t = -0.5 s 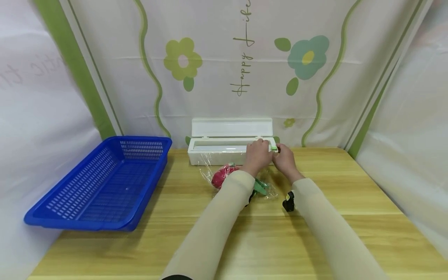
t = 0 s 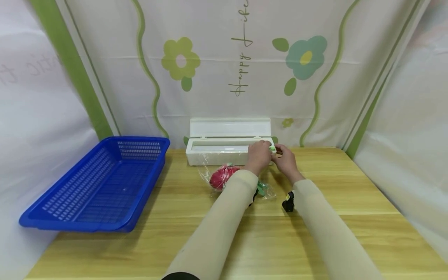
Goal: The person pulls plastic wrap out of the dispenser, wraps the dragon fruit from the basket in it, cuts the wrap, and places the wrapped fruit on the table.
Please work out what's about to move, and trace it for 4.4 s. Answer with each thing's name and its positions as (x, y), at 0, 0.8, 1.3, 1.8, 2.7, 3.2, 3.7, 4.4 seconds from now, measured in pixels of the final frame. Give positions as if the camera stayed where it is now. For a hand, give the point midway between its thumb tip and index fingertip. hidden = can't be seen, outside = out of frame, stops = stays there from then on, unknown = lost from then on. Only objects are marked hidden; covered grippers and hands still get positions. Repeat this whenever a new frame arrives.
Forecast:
left hand: (273, 149) (270, 150) (268, 150) (268, 150) (268, 151) (262, 148) (259, 148) (256, 149)

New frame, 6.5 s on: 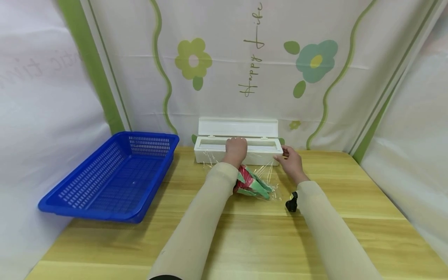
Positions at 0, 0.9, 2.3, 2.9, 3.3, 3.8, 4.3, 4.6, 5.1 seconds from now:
left hand: (243, 146) (241, 147) (223, 148) (216, 147) (213, 145) (210, 145) (198, 145) (194, 145) (194, 145)

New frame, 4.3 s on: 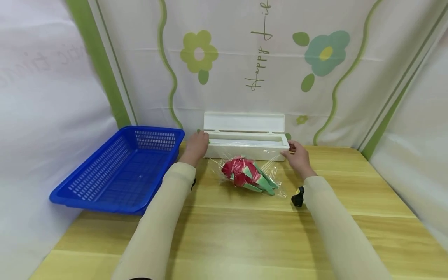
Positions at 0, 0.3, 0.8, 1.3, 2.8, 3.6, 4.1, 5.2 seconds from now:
left hand: (203, 140) (200, 140) (199, 140) (199, 141) (205, 141) (214, 145) (211, 145) (210, 145)
right hand: (285, 147) (285, 147) (286, 147) (286, 147) (289, 150) (289, 154) stops

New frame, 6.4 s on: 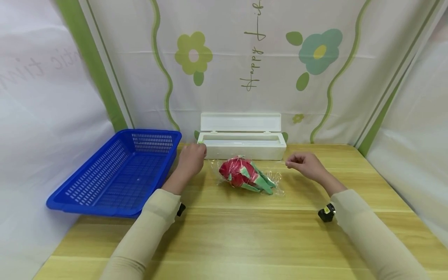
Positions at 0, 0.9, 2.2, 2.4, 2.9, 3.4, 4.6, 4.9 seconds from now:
left hand: (203, 154) (203, 166) (224, 168) (225, 169) (226, 170) (224, 170) (219, 173) (217, 170)
right hand: (288, 165) (283, 182) (267, 173) (263, 177) (256, 182) stops

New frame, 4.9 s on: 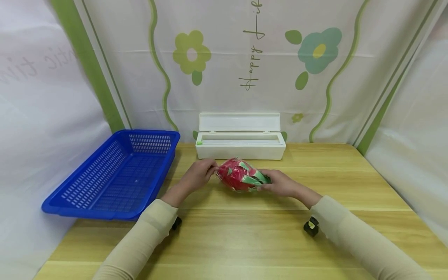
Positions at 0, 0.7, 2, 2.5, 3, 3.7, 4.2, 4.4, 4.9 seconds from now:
left hand: (217, 170) (216, 169) (218, 182) (214, 177) (216, 178) stops
right hand: (255, 182) (259, 185) (266, 187) (267, 187) (268, 184) (268, 184) (270, 184) (271, 187) (273, 186)

